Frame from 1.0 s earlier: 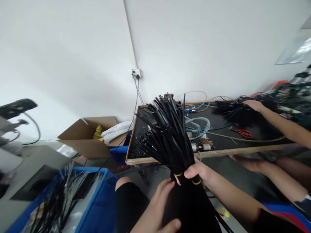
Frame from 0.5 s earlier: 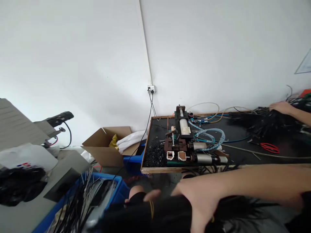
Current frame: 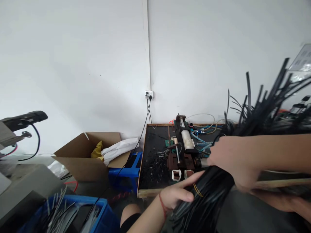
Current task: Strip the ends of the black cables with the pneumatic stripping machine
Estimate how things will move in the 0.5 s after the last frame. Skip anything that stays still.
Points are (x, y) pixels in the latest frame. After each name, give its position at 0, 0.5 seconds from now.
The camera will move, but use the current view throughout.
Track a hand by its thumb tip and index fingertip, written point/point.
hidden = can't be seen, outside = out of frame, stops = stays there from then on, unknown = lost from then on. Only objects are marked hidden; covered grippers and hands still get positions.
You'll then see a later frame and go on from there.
black cable bundle with yellow rubber bands: (218, 175) (151, 134)
left hand: (193, 201)/(207, 173) (147, 141)/(150, 136)
right hand: (200, 148)/(206, 148) (150, 134)/(150, 132)

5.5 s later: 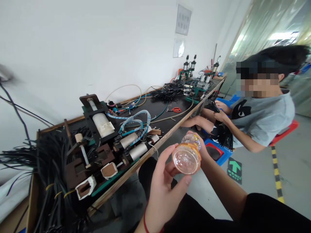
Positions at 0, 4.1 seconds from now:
small plastic drink bottle: (188, 154) (186, 176)
right hand: (188, 129)/(192, 138) (178, 186)/(180, 185)

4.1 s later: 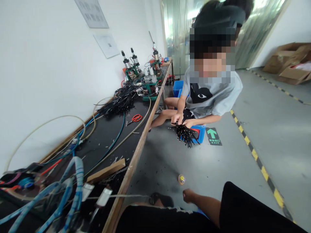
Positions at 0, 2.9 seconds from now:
black cable bundle with colored wire tips: (185, 133) (170, 187)
right hand: (180, 197)/(180, 193) outside

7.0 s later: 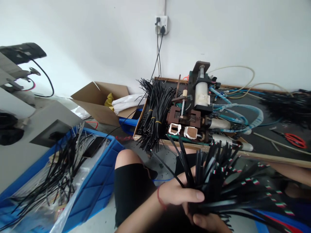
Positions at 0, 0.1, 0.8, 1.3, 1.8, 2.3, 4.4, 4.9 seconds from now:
black cable bundle with colored wire tips: (210, 196) (207, 194) (197, 193) (195, 195) (189, 196) (181, 189) (161, 165) (165, 169)
left hand: (207, 201)/(218, 179) (201, 195)/(209, 170) (192, 184)/(191, 170) (187, 181)/(189, 174) (178, 187)/(179, 178) (174, 179)/(171, 162) unknown

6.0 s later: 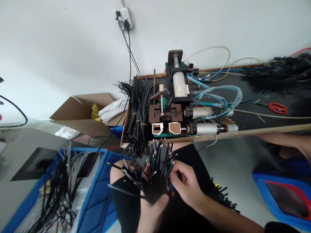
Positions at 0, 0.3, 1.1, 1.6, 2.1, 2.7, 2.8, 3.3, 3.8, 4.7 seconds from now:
black cable bundle with colored wire tips: (153, 183) (155, 182) (154, 184) (154, 183) (153, 188) (150, 197) (151, 198) (152, 197) (155, 196) (159, 201)
left hand: (166, 192)/(155, 176) (166, 194)/(155, 174) (168, 189)/(155, 167) (169, 190)/(156, 169) (163, 196)/(155, 179) (164, 206)/(162, 192) (166, 205)/(164, 197) (167, 202)/(162, 193) (169, 203)/(162, 192) (176, 213)/(168, 197)
right hand: (169, 172)/(175, 182) (170, 172)/(172, 177) (165, 184)/(168, 182) (169, 176)/(173, 185) (171, 182)/(170, 186) (165, 182)/(166, 182) (167, 176)/(165, 177) (170, 169)/(171, 173) (173, 165)/(170, 173) (181, 158)/(179, 169)

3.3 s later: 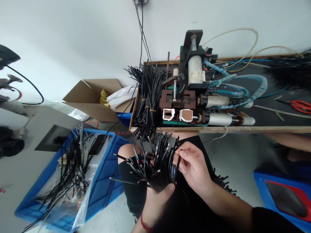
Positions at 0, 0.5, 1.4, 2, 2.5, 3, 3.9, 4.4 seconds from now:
black cable bundle with colored wire tips: (158, 175) (161, 175) (165, 178) (164, 182) (164, 181) (164, 179) (151, 172) (123, 196)
left hand: (171, 181)/(166, 174) (173, 183)/(166, 173) (179, 191)/(172, 178) (180, 194)/(178, 188) (178, 192)/(178, 187) unknown
right hand: (179, 151)/(179, 155) (182, 149)/(178, 155) (191, 142)/(188, 152) (193, 147)/(190, 151) (189, 149)/(189, 158) (173, 164)/(182, 168) (164, 167)/(167, 168) (148, 204)/(151, 204)

